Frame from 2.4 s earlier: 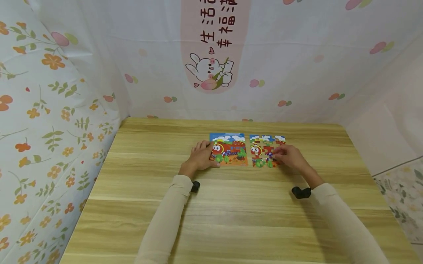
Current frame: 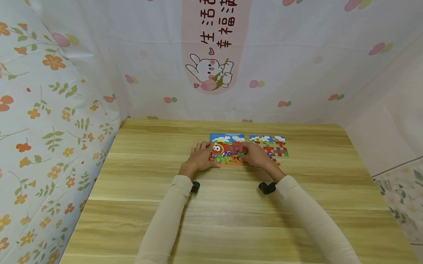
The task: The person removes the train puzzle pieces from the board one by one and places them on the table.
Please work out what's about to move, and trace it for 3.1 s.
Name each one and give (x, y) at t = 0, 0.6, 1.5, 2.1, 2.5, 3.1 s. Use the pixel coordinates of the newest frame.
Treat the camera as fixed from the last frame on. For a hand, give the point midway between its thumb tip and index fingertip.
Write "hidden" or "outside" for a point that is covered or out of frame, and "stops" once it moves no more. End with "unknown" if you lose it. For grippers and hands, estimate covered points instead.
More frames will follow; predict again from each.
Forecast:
orange puzzle corner piece with green cactus: (241, 159) (247, 157) (271, 158) (283, 160) (286, 161) hidden
right hand: (242, 157) (252, 153) (276, 152) (287, 155) (291, 156) unknown

